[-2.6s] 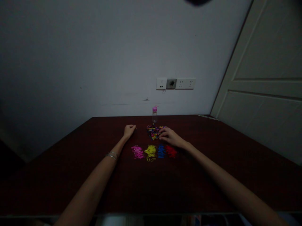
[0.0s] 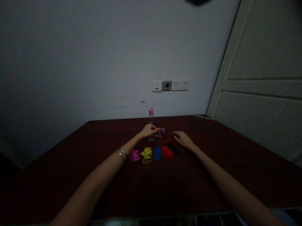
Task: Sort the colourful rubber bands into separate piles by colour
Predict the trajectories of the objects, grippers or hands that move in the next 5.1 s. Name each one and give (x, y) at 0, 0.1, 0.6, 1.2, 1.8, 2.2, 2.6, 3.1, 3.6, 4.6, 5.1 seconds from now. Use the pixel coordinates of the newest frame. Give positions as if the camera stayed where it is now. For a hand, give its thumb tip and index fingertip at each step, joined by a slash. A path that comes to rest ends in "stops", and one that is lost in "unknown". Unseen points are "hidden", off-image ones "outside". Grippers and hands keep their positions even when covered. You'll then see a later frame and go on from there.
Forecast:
yellow rubber band: hidden hidden hidden hidden hidden hidden (160, 133) (162, 128) (149, 145) hidden hidden
left hand: (156, 131)/(157, 132) (151, 129)/(152, 130) (128, 126)/(128, 131) (125, 126)/(127, 130) (127, 129)/(128, 132) (128, 129)/(128, 133) (128, 129)/(129, 133) (129, 129)/(129, 134) (129, 130)/(129, 134) (138, 133)/(138, 133) (143, 134)/(144, 133)
right hand: (174, 136)/(172, 135) (174, 136)/(172, 135) (175, 136)/(172, 135) (175, 136)/(172, 134) (165, 136)/(162, 134) (163, 137)/(160, 135) (162, 136)/(160, 134) (164, 129)/(164, 125) (153, 146)/(149, 143) (172, 133)/(171, 132) (172, 134)/(171, 134)

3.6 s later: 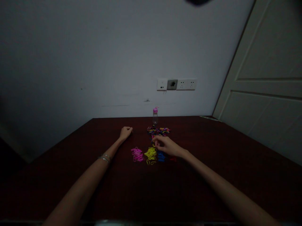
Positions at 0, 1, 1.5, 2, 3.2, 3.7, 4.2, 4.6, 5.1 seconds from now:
blue rubber band: hidden hidden hidden (147, 133) (160, 144) hidden hidden hidden hidden
left hand: (132, 128)/(132, 133) (142, 133)/(142, 132) (147, 133)/(148, 133) (146, 133)/(147, 133) (156, 143)/(159, 145) (153, 135)/(155, 137) unknown
right hand: (157, 147)/(153, 143) (177, 133)/(176, 132) (176, 135)/(175, 134) (177, 136)/(175, 135) (176, 136)/(174, 135) (176, 136)/(174, 135) (176, 137)/(174, 136) (176, 136)/(173, 136) (165, 138)/(162, 135)

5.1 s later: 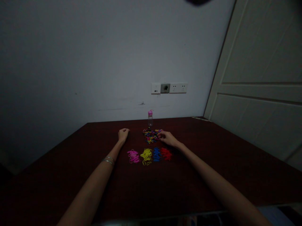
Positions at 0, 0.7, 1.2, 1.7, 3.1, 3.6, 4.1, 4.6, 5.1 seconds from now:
red rubber band: hidden hidden (158, 137) (161, 134) (158, 134) (165, 136) (165, 150) hidden hidden
left hand: (128, 130)/(130, 131) (128, 131)/(130, 131) (128, 131)/(130, 131) (128, 131)/(130, 131) (158, 137)/(159, 137) (148, 131)/(148, 129) (134, 129)/(134, 129) (131, 129)/(132, 129) (143, 131)/(143, 131)
right hand: (160, 139)/(157, 137) (160, 140)/(156, 139) (160, 138)/(157, 138) (163, 135)/(161, 133) (160, 135)/(161, 132) (167, 139)/(167, 134) (169, 153)/(166, 150) (172, 150)/(169, 146) (177, 145)/(174, 142)

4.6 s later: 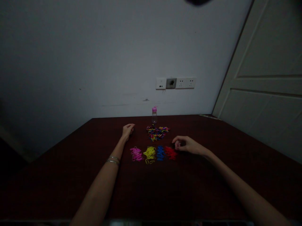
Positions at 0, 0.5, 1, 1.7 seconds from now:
left hand: (135, 125)/(135, 126) (147, 128)/(147, 128) (154, 136)/(154, 135) (152, 134)/(153, 135)
right hand: (177, 149)/(173, 144) (182, 143)/(179, 141) stops

